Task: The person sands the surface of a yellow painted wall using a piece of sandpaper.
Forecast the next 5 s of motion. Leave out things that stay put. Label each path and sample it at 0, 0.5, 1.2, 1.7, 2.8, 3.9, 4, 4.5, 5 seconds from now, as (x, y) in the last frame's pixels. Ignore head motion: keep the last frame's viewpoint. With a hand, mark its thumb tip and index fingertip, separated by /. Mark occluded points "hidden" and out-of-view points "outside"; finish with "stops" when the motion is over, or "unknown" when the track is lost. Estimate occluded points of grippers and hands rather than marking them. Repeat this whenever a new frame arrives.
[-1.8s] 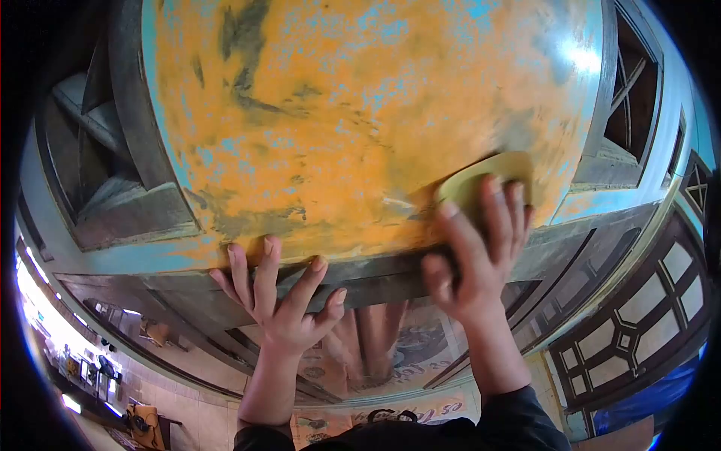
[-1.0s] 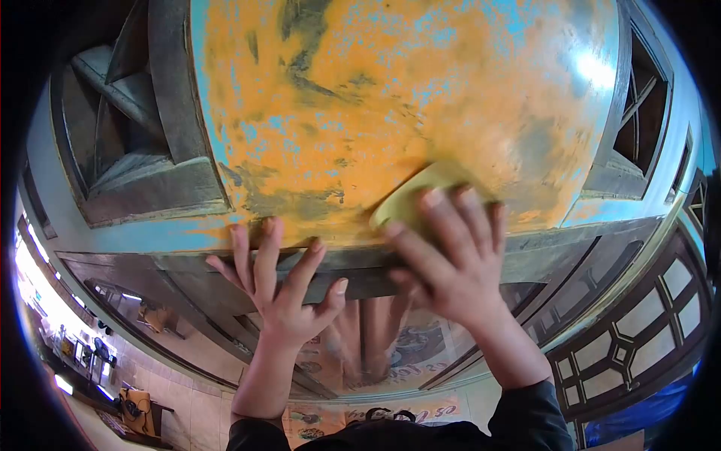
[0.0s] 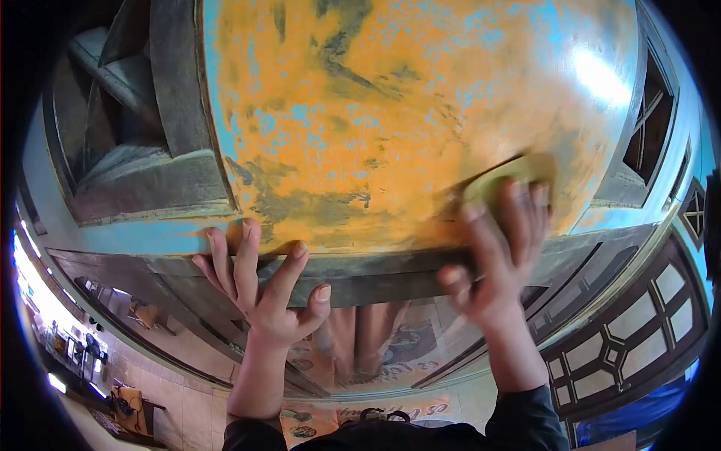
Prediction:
yellow-green sandpaper: (507, 194) (511, 198) (443, 233) (488, 196) (524, 192) (474, 216) (534, 191) (466, 211) (435, 238)
left hand: (320, 284)/(301, 246) (322, 286)/(301, 247) (322, 292)/(305, 248) (319, 292)/(304, 250) (318, 293)/(300, 250) (374, 244)/(366, 179) (374, 248)/(365, 185) (387, 276)/(373, 201) (488, 325)/(506, 261)
right hand: (433, 273)/(439, 213) (433, 268)/(449, 216) (397, 292)/(406, 242) (416, 263)/(430, 213) (460, 259)/(484, 193) (435, 279)/(444, 229) (451, 264)/(474, 208) (434, 276)/(435, 228) (446, 294)/(441, 281)

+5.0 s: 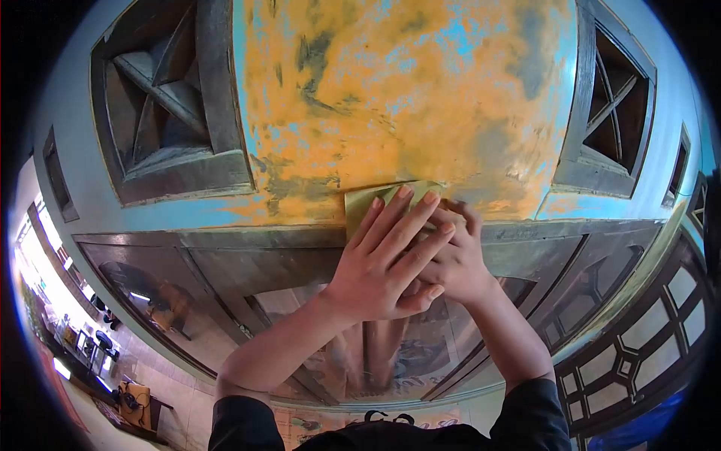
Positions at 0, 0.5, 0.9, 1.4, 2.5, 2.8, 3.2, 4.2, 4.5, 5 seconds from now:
yellow-green sandpaper: (392, 212) (401, 209) (408, 208) (334, 163) (342, 153) (330, 146) (366, 186) (327, 137) (337, 126) (360, 163)
left hand: (440, 285)/(447, 227) (407, 274)/(431, 220) (410, 240)/(435, 227) (375, 239)/(358, 164) (387, 231)/(363, 154) (380, 223)/(353, 146) (403, 260)/(396, 184) (377, 223)/(362, 145) (380, 208)/(361, 130) (392, 228)/(373, 151)
right hand: (407, 260)/(402, 249) (441, 236)/(445, 238) (447, 229)/(458, 234) (453, 233)/(471, 204) (453, 228)/(458, 198) (450, 228)/(455, 197) (450, 229)/(453, 199) (455, 227)/(461, 195) (461, 170)/(466, 119) (462, 160)/(469, 112)

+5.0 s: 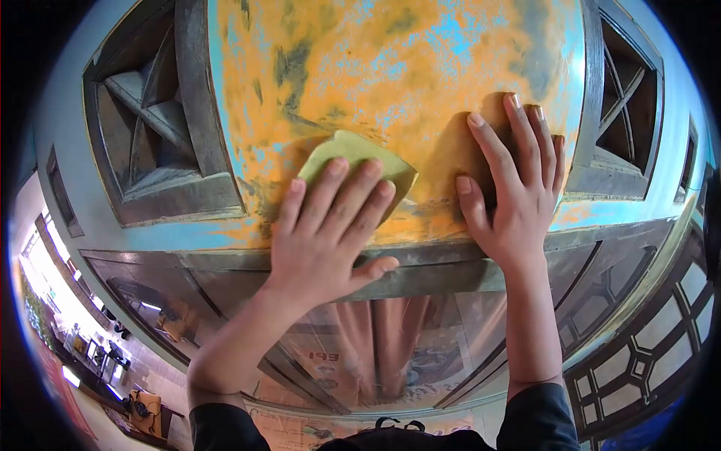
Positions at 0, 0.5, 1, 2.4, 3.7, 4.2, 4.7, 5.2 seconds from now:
yellow-green sandpaper: (354, 182) (325, 162) (306, 143) (297, 171) (294, 224) (247, 218) (247, 223) (315, 205)
left hand: (390, 250)/(367, 168) (382, 234)/(341, 158) (374, 219)/(333, 142) (373, 249)/(336, 175) (352, 276)/(308, 215) (315, 277)/(270, 217) (312, 282)/(270, 223) (366, 279)/(348, 214)

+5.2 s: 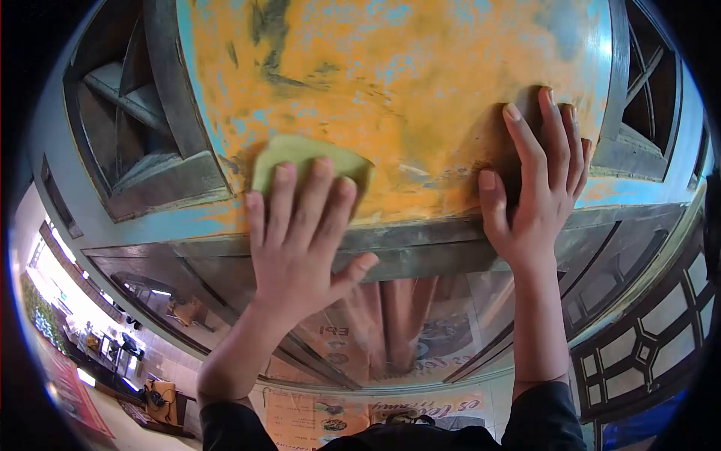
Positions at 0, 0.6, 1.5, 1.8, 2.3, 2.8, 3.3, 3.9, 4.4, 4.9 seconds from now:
yellow-green sandpaper: (311, 179) (337, 185) (366, 212) (371, 210) (315, 145) (313, 132) (372, 156) (360, 181) (333, 189) (368, 229)
left hand: (373, 261)/(350, 188) (385, 264)/(373, 190) (397, 275)/(397, 214) (406, 277)/(402, 213) (398, 237)/(362, 146) (387, 229)/(352, 132) (414, 242)/(402, 145) (416, 267)/(391, 184) (412, 259)/(353, 183) (431, 283)/(383, 218)

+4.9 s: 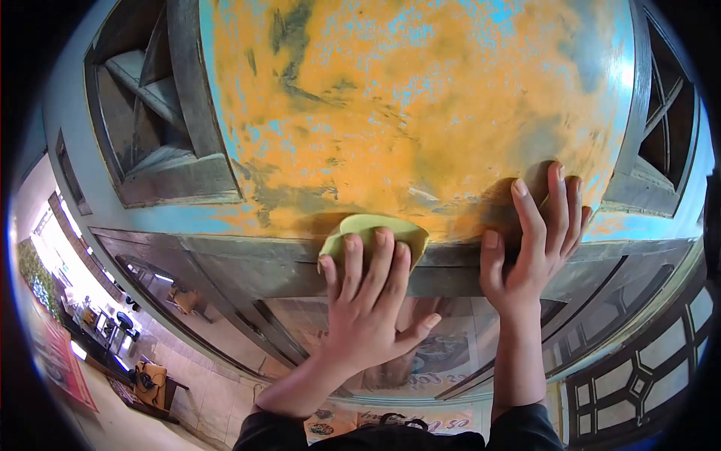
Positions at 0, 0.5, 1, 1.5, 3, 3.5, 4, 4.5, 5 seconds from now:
yellow-green sandpaper: (374, 246) (377, 214) (381, 246) (378, 224) (376, 226) (375, 239) (363, 213) (371, 232) (387, 151)
left hand: (431, 305)/(389, 237) (444, 295)/(407, 213) (441, 310)/(400, 240) (446, 295)/(394, 217) (444, 307)/(390, 227) (436, 306)/(395, 232) (427, 293)/(389, 210) (429, 303)/(398, 230) (393, 210)/(418, 180)
right hand: (496, 225)/(516, 179) (487, 237)/(512, 195) (482, 246)/(509, 204) unknown

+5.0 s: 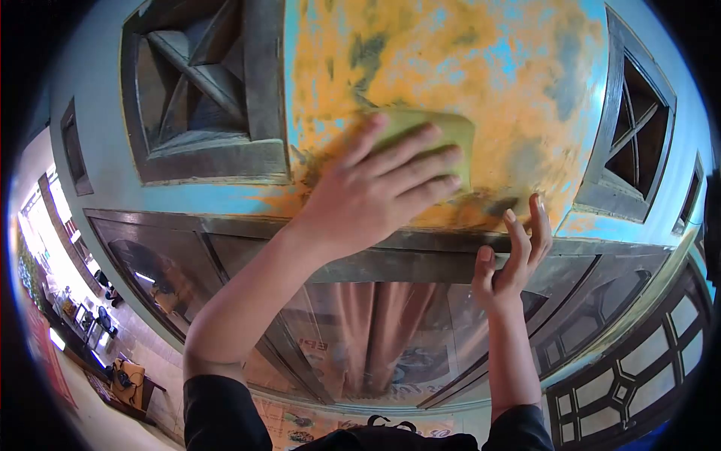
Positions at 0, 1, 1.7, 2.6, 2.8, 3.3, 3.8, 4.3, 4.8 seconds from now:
yellow-green sandpaper: (419, 154) (471, 121) (478, 134) (460, 176) (555, 83) (522, 82) (461, 155) (521, 74) (544, 50)
left hand: (419, 199)/(441, 177) (367, 80)/(386, 32) (360, 81)/(384, 35) (366, 83)/(388, 34) (369, 85)/(388, 35) (414, 27)/outside (408, 28)/outside (407, 32)/outside (408, 39)/outside
right hand: (488, 243)/(505, 210) (428, 191)/(424, 123) (438, 201)/(435, 139) (430, 244)/(414, 185) (497, 129)/(511, 64) (463, 147)/(467, 71) (423, 224)/(406, 150) (481, 131)/(475, 65) (501, 92)/(502, 30)

